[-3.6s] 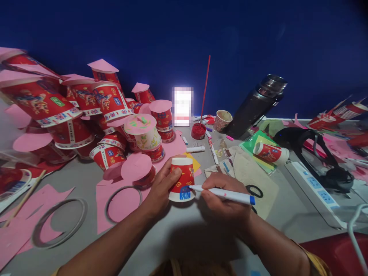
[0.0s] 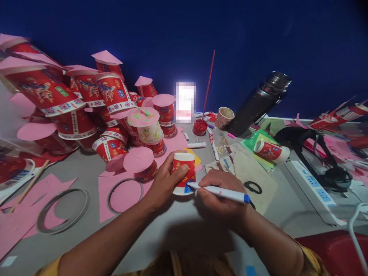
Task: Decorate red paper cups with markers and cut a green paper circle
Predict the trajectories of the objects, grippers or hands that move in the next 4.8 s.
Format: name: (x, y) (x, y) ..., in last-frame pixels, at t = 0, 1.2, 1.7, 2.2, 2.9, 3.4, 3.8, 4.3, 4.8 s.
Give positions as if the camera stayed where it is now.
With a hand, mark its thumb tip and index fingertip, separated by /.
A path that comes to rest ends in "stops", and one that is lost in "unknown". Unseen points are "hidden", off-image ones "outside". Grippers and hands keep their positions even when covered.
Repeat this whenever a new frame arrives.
white marker with blue end: (220, 192) (224, 188) (226, 189) (226, 190) (226, 188) (225, 188) (223, 190) (222, 190) (236, 180)
left hand: (190, 165)/(189, 156) (187, 162)/(188, 153) (187, 162)/(189, 155) (188, 163)/(191, 157) (186, 161)/(190, 153) (186, 161)/(190, 156) (186, 161)/(189, 158) (184, 160)/(187, 155) (182, 157)/(186, 156)
right hand: (200, 186)/(199, 191) (205, 181)/(201, 187) (207, 179)/(205, 187) (206, 181)/(204, 188) (207, 180)/(206, 188) (208, 181)/(206, 190) (205, 185)/(205, 194) (204, 185)/(204, 194) (213, 174)/(212, 170)

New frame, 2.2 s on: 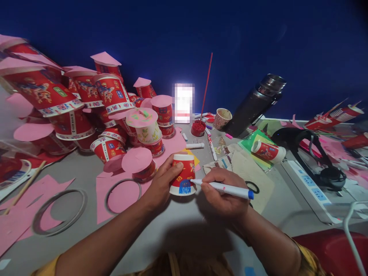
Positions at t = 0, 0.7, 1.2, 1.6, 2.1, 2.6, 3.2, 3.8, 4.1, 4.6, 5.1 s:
red paper cup with white rim: (183, 175) (182, 175) (182, 174) (181, 173) (181, 173) (181, 170) (182, 169) (181, 171) (178, 171) stops
white marker with blue end: (223, 188) (223, 186) (222, 186) (221, 188) (218, 187) (231, 178) (226, 168) (223, 176) (220, 162) (216, 167) (213, 168)
left hand: (186, 163)/(189, 157) (184, 161)/(189, 153) (184, 161)/(188, 156) (184, 161)/(188, 158) (182, 160)/(185, 155) (180, 157)/(184, 156) (176, 155)/(185, 155) (178, 155)/(185, 157) (177, 156)/(182, 156) (176, 158)/(180, 157) (175, 160)/(181, 158)
right hand: (204, 180)/(202, 187) (205, 179)/(203, 188) (205, 181)/(204, 189) (203, 185)/(203, 193) (201, 185)/(202, 193) (211, 174)/(210, 170) (210, 164)/(210, 168) (204, 177)/(204, 176) (208, 161)/(203, 157) (217, 169)/(211, 167) (209, 158)/(208, 156)

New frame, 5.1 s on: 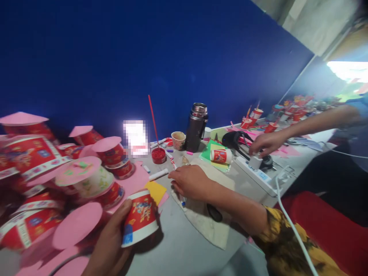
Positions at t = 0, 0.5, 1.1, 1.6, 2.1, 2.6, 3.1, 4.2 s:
white marker with red-stained tip: (173, 163) (173, 163) (172, 164) (177, 151) (167, 142) (162, 145) (164, 143) (169, 157)
right hand: (174, 184)/(173, 182) (174, 153)/(174, 158) (174, 161)/(178, 164) (178, 153)/(180, 156) (167, 144)/(166, 146) (159, 147)/(160, 153) (163, 143)/(162, 147) (170, 150)/(176, 156)

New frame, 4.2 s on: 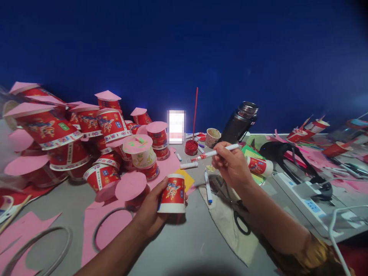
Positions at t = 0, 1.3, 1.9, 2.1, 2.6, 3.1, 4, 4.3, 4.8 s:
white marker with red-stained tip: (217, 152) (211, 149) (206, 141) (210, 140) (206, 140) (202, 143) (212, 140) (211, 141) (220, 193)
right hand: (215, 145)/(216, 151) (212, 140)/(213, 147) (202, 139)/(203, 142) (204, 139)/(205, 142) (201, 137)/(202, 144) (199, 141)/(198, 143) (207, 137)/(207, 141) (207, 135)/(209, 140) (210, 196)/(210, 197)

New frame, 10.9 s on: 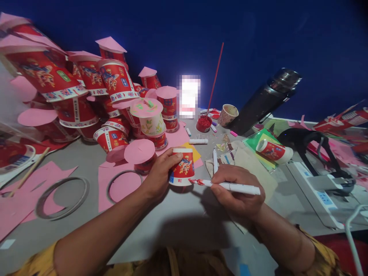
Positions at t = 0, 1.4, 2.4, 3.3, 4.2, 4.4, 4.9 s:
right hand: (214, 182)/(211, 189) (219, 184)/(218, 185) (219, 183)/(215, 186) (217, 184)/(212, 188) (216, 183)/(212, 187) (216, 182)/(212, 186) (214, 184)/(211, 190)

